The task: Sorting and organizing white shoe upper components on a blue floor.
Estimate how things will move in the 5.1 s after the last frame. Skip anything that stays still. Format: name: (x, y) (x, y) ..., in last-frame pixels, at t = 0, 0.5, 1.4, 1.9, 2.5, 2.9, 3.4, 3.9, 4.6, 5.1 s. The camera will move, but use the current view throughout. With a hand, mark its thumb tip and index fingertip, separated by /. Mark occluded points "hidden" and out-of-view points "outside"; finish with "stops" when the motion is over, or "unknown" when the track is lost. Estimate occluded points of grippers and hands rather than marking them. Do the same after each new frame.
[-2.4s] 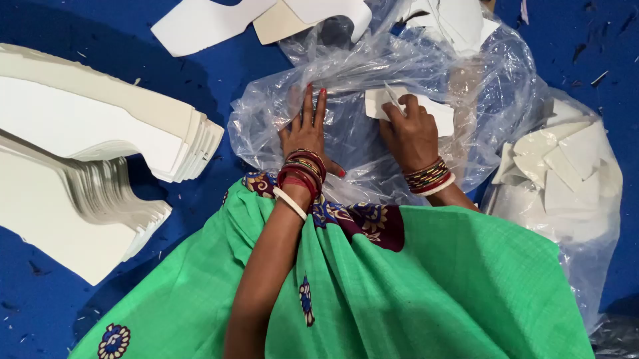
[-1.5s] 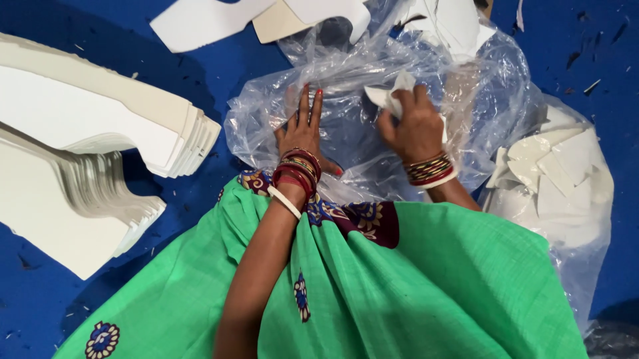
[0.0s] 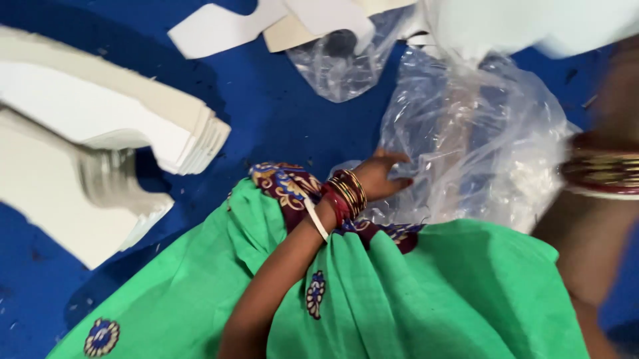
clear plastic bag: (464, 145) (403, 131) stops
bunch of white side panels: (529, 22) (298, 83) (268, 90) (249, 104) (204, 111) stops
white curved side panel: hidden hidden (275, 151) outside outside outside outside outside outside outside
left hand: (417, 186)/(408, 155) (267, 148)/(252, 132) (266, 165)/(267, 146) outside (49, 289)/(51, 260) outside (28, 230)/outside (32, 225)/outside (34, 225)/outside (65, 254)/outside
right hand: outside (311, 48)/(305, 39) (262, 47)/(255, 44) (245, 68)/(252, 57) (7, 272)/(36, 243) outside outside (1, 165)/outside (6, 154)/outside (13, 200)/outside

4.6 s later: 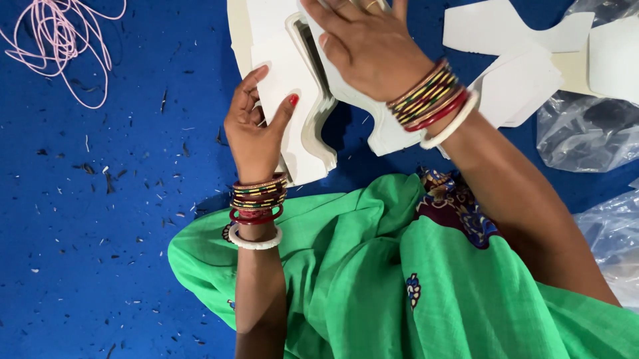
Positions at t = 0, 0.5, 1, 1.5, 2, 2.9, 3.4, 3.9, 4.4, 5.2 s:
bunch of white side panels: (511, 88) (511, 88) (511, 88) (511, 88) (511, 88) (511, 88) (511, 88) (511, 88) (511, 88) (512, 58)
white curved side panel: (293, 105) (291, 108) (298, 103) (298, 101) (319, 115) (319, 115) hidden hidden hidden hidden
cream shoe upper with white toe patch: hidden hidden hidden hidden outside outside (320, 52) (323, 20) (333, 28) (333, 28)
left hand: (298, 101)/(267, 68) (303, 136)/(243, 81) (306, 162)/(298, 144) (310, 164)/(299, 149) (303, 105)/(271, 59) (465, 110)/outside (246, 72)/(225, 16) (335, 106)/(242, 37) (318, 95)/(225, 48) (504, 102)/(517, 67)
right hand: (331, 38)/outside (307, 74)/(286, 34) (310, 74)/(295, 36) (311, 75)/(291, 31) (321, 58)/(301, 23) outside outside outside (512, 44)/(518, 17) (502, 72)/(550, 44)

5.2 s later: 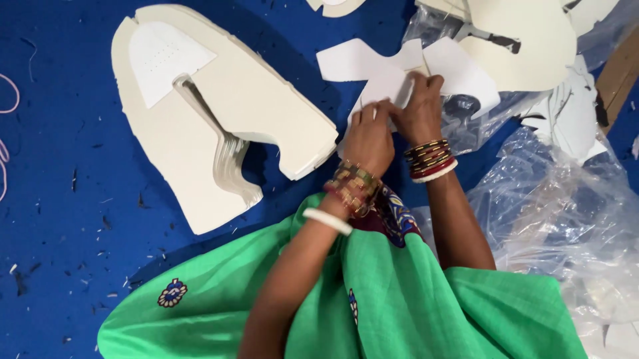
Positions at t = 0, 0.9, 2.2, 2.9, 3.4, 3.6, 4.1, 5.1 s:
bunch of white side panels: (379, 100) (385, 104) (390, 118) stops
white curved side panel: (397, 92) (410, 136) (191, 179) (205, 171) (206, 168) stops
left hand: (389, 132)/(390, 103) (406, 145)/(406, 114) (179, 188)/(129, 153) (194, 162)/(175, 141) (199, 160)/(178, 138) (200, 159)/(178, 137) (199, 157)/(179, 136) (227, 216)/(212, 197)
right hand: (384, 105)/(411, 77) (406, 101)/(400, 86) (374, 108)/(386, 82) (208, 108)/(180, 85) (211, 109)/(179, 84) (211, 108)/(179, 83) (213, 111)/(181, 85) (202, 140)/(171, 107)

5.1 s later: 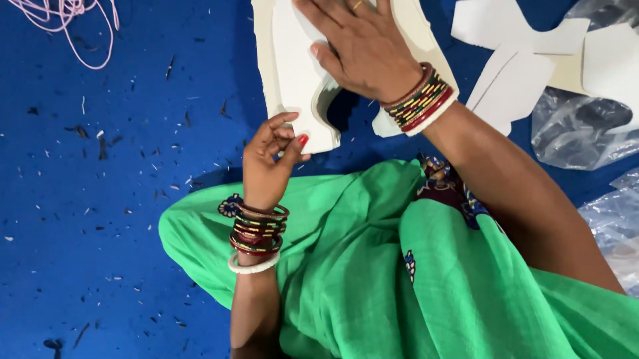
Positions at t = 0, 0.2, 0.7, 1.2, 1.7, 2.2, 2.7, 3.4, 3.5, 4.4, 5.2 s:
white curved side panel: (302, 80) (297, 80) (295, 77) (318, 97) stops
white curved side panel: (507, 28) (507, 28) (507, 28) (507, 28) (515, 30) (538, 13) (420, 64) (381, 46) (378, 47) (380, 51) (394, 57)
left hand: (304, 141)/(296, 116) (300, 142)/(293, 118) (310, 132)/(297, 115) (363, 89)/(306, 34) (346, 78)/(318, 31) (500, 126)/(483, 43) (354, 83)/(324, 20) (296, 31)/outside (298, 31)/outside (346, 45)/outside (349, 43)/outside
right hand: (315, 48)/outside (315, 44)/(301, 1) (315, 40)/(304, 0) outside (540, 39)/(561, 5) (546, 78)/(573, 56) (438, 65)/(432, 59) (393, 30)/(398, 11) (390, 30)/(396, 8) (410, 112)/(408, 77) (390, 81)/(413, 18)

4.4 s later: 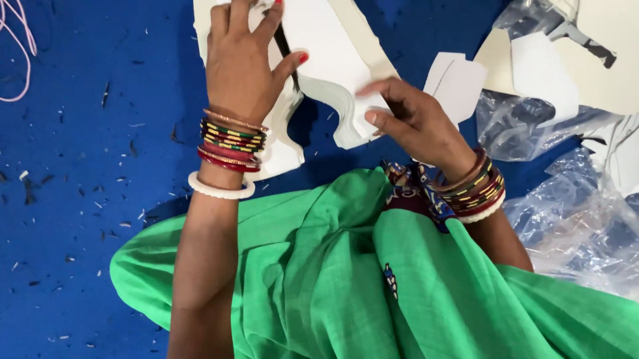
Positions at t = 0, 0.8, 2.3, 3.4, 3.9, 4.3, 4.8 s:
white curved side panel: (334, 65) (348, 70) (348, 70) hidden hidden hidden hidden
cream shoe upper with white toe patch: hidden hidden outside (306, 49) (274, 44) (266, 32) (266, 32)
left hand: (301, 59)/(277, 6) (305, 56)/(283, 2) (177, 39)/outside (290, 36)/outside (292, 102)/(197, 11) (292, 91)/(210, 7) (413, 165)/(424, 151)
right hand: (365, 121)/(362, 90) (346, 92)/(364, 35) (410, 13)/outside (457, 36)/outside (350, 27)/outside (453, 99)/(464, 92) (418, 138)/(444, 120)

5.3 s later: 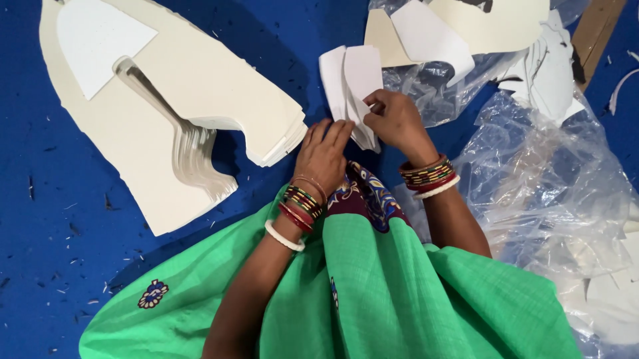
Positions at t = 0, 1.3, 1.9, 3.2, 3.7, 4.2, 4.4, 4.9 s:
bunch of white side panels: (347, 95) (333, 97) (267, 104) stops
white curved side panel: (363, 88) (430, 25) (159, 89) (165, 110) stops
left hand: (340, 157)/(351, 120) (350, 168)/(369, 128) (70, 148)/(54, 121) (87, 137)/(63, 82) (91, 137)/(67, 80) (108, 130)/(83, 82) (116, 129)/(84, 82) (145, 125)/(78, 80)
right hand: (366, 118)/(366, 105) (486, 12)/outside (191, 96)/(169, 69) (171, 103)/(170, 87) (173, 100)/(170, 85) (175, 102)/(175, 86) (174, 104)/(174, 89) (181, 101)/(178, 87)

